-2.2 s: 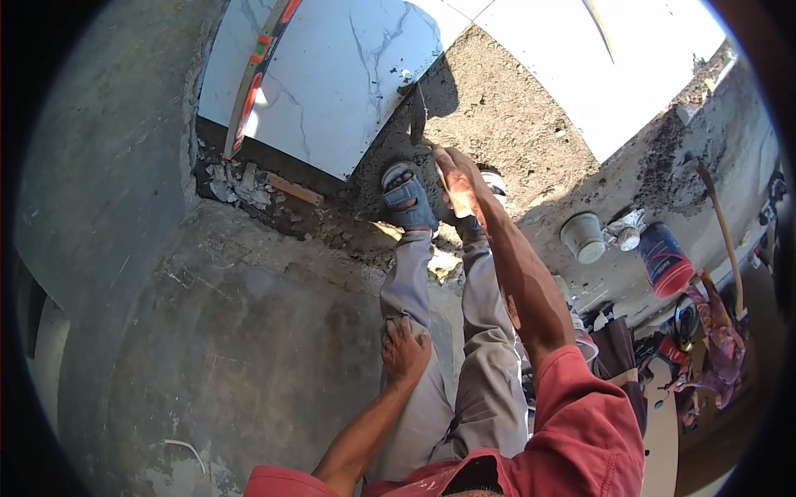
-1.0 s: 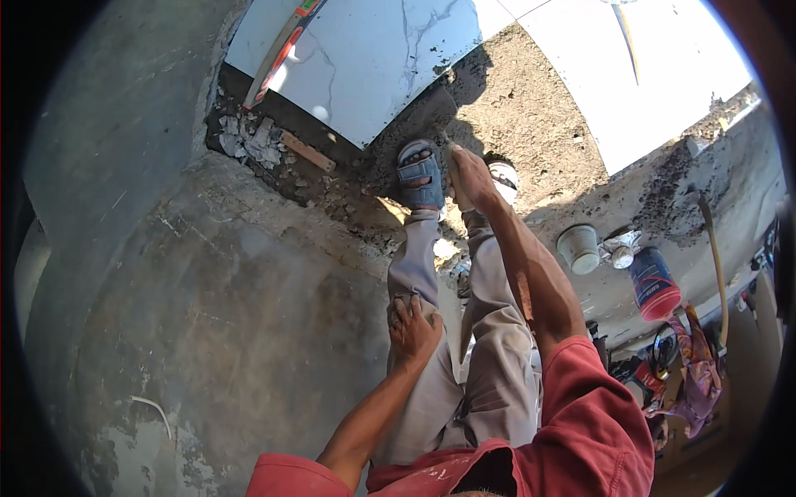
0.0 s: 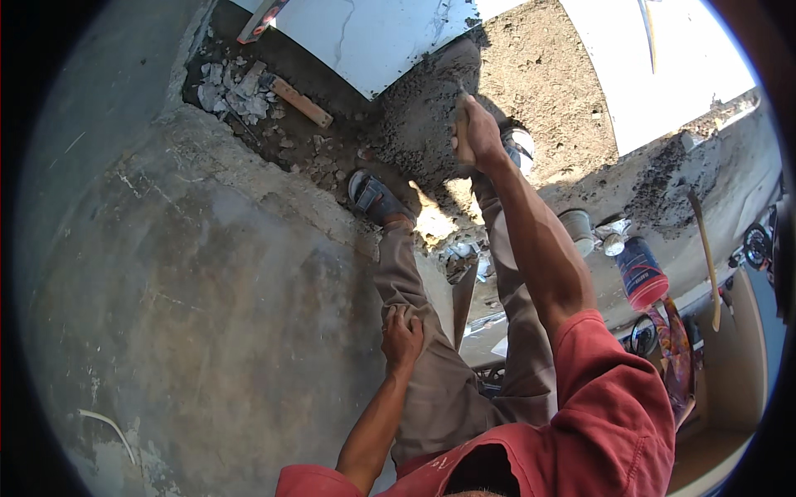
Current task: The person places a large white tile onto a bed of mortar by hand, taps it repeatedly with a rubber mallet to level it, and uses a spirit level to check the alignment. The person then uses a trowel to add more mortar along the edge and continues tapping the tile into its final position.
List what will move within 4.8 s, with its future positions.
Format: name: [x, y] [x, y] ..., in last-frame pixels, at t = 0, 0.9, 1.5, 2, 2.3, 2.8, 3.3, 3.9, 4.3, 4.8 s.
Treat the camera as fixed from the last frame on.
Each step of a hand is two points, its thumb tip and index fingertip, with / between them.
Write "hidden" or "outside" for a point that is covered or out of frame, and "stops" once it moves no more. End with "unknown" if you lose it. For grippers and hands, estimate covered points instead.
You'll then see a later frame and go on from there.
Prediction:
pointed steel trowel with wooden handle: [459, 77] [421, 91] [377, 124] [424, 112] [414, 120] [459, 44] [421, 76] [524, 114] [449, 233] [447, 228]
spirit level with orange trim: [262, 17] [262, 17] [262, 17] [262, 17] [262, 17] [262, 17] [262, 17] [262, 17] [266, 13] outside
left hand: [415, 319]/[404, 308] [407, 314]/[397, 308] [408, 314]/[397, 308] [410, 314]/[397, 309] [410, 314]/[397, 310] [413, 313]/[399, 308] [413, 312]/[399, 308] [412, 303]/[397, 296] [299, 31]/[273, 13] [310, 28]/[294, 14]
right hand: [473, 98]/[458, 111] [429, 101]/[423, 112] [392, 144]/[394, 158] [462, 133]/[463, 125] [436, 119]/[444, 115] [489, 74]/[492, 71] [446, 79]/[467, 84] [529, 140]/[534, 145] [448, 266]/[449, 270] [443, 266]/[446, 269]

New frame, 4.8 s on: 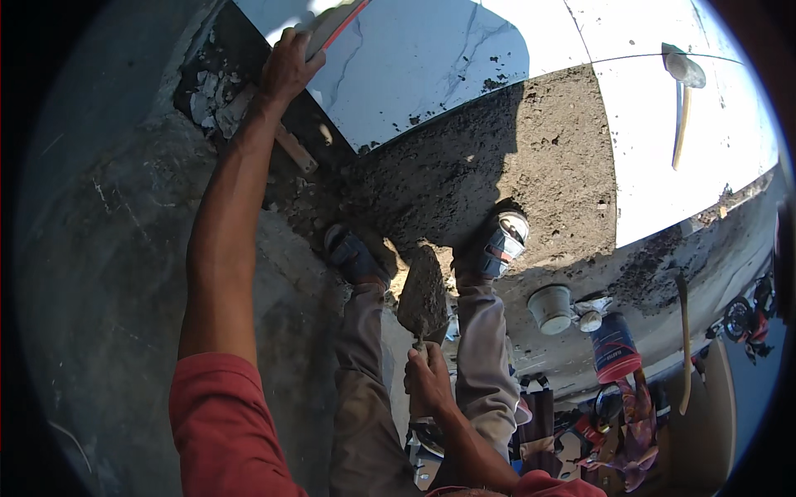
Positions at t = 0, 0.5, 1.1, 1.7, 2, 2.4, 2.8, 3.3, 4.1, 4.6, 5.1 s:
pointed steel trowel with wooden handle: [423, 311] [413, 311] [411, 308] [410, 309] [411, 308] [416, 304] [413, 303] [466, 306] [577, 186] [565, 197] [565, 197]
spirit level with orange trim: [342, 17] [336, 116] [339, 70] [343, 70] [336, 71] stops
left hand: [320, 52]/[307, 32] [379, 208]/[363, 202] [413, 144]/[390, 144] [381, 144]/[362, 139] [400, 144]/[383, 138] [385, 146]/[376, 141] [372, 147]/[363, 141] [377, 134]/[358, 114] [372, 131]/[359, 101] [371, 137]/[356, 105] [332, 138]/[332, 126]
right hand: [410, 352]/[413, 352] [408, 346]/[414, 346] [407, 346]/[414, 348] [408, 343]/[415, 344] [408, 343]/[414, 345] [408, 342]/[416, 343] [406, 343]/[414, 344] [428, 344]/[436, 323] [561, 217]/[571, 208] [642, 166]/[655, 156] [674, 127]/[681, 122]

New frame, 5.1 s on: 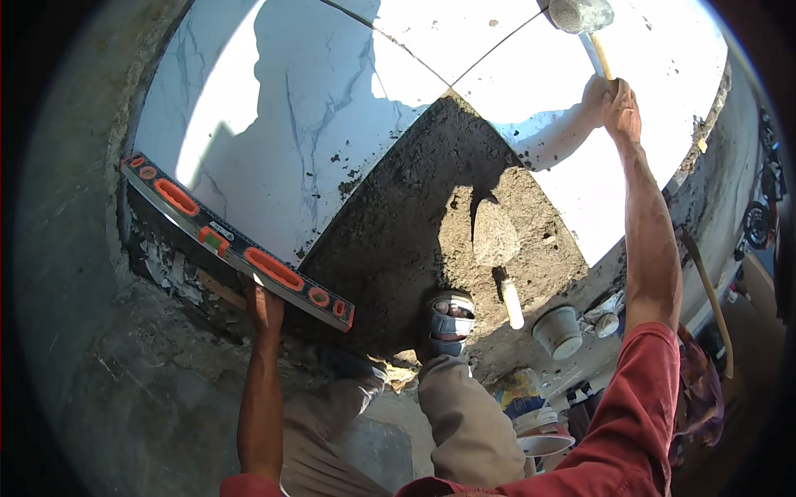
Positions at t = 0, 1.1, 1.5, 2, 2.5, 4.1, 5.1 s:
pointed steel trowel with wooden handle: [498, 252] [451, 277] [320, 242] [365, 249] [429, 156] [352, 240] [290, 286]
left hand: [258, 278]/[259, 262] [295, 258]/[262, 237] [289, 261]/[261, 242] [286, 265]/[261, 244] [298, 260]/[269, 238] [293, 258]/[262, 239] [260, 255]/[255, 234]
right hand: [606, 92]/[613, 80] [402, 270]/[385, 258] [309, 236]/[280, 240] [333, 221]/[302, 234] [383, 168]/[384, 145] [320, 226]/[297, 218] [285, 289]/[275, 280]

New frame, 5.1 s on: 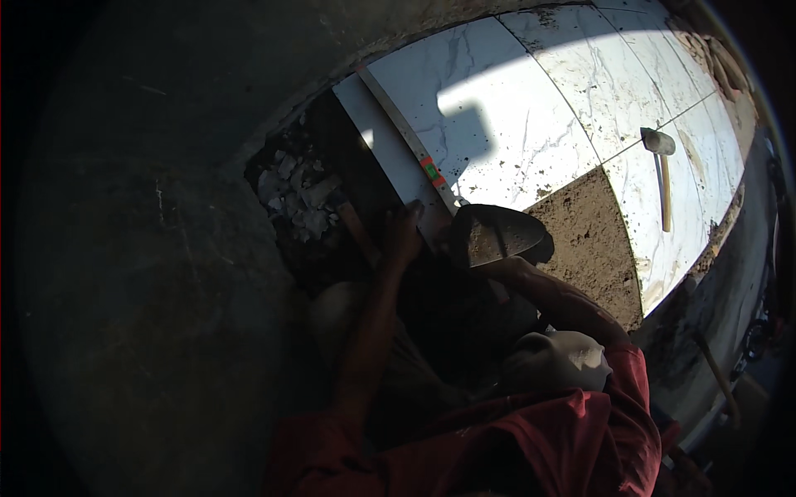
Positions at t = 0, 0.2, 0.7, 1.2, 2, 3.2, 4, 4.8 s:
pointed steel trowel with wooden handle: [483, 236] [481, 238] [551, 222] [574, 211] [622, 172] [647, 253] [642, 211] [642, 211]
spirit level with orange trim: [432, 171] [432, 171] [432, 171] [432, 171] [432, 171] [432, 171] [414, 177] [424, 170]
left hand: [412, 224]/[420, 204] [415, 225]/[419, 202] [437, 247]/[433, 209] [431, 250]/[424, 211] unknown
right hand: [465, 244]/[451, 236] [463, 240]/[459, 229] [505, 211]/[508, 202] [530, 201]/[530, 192] [590, 163]/[586, 165] [646, 273]/[649, 277] [653, 224]/[653, 222] [672, 186]/[675, 189]

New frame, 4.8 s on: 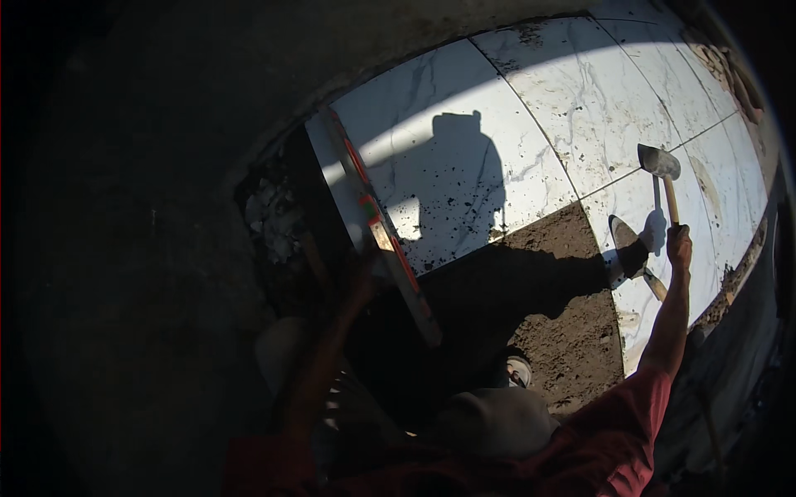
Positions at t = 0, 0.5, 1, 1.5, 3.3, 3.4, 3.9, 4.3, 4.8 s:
rubber mallet with wooden handle: [665, 179] [517, 206] [451, 244] [487, 230] [492, 221] [496, 218] [548, 196] [546, 198] [469, 241]
right hand: [679, 226]/[684, 229] [534, 273]/[547, 252] [483, 284]/[493, 251] [512, 272]/[521, 245] [518, 262]/[526, 242] [519, 259]/[527, 240] [556, 241]/[566, 223] [554, 248]/[569, 226] [509, 271]/[512, 245]

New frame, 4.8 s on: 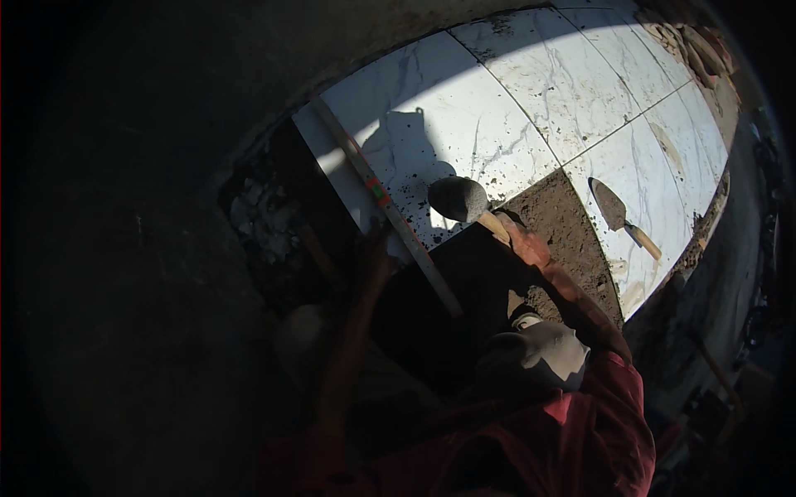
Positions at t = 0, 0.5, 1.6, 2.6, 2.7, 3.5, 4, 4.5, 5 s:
rubber mallet with wooden handle: [473, 210] [454, 214] [481, 197] [470, 199] [442, 191] [402, 239] [493, 147] [514, 137] [539, 105]
left hand: [399, 267]/[391, 224] [399, 261]/[389, 220] [401, 262]/[393, 217] [398, 262]/[377, 222] [390, 264]/[367, 228] [387, 252]/[373, 223] [386, 267]/[373, 228] [381, 262]/[371, 227] [437, 192]/[430, 157]
right hand: [506, 237]/[506, 212] [495, 251]/[489, 222] [503, 240]/[507, 217] [446, 236]/[431, 220] [408, 235]/[385, 216] [385, 242]/[375, 233] [460, 155]/[457, 143] [481, 138]/[480, 129] [508, 104]/[510, 97]

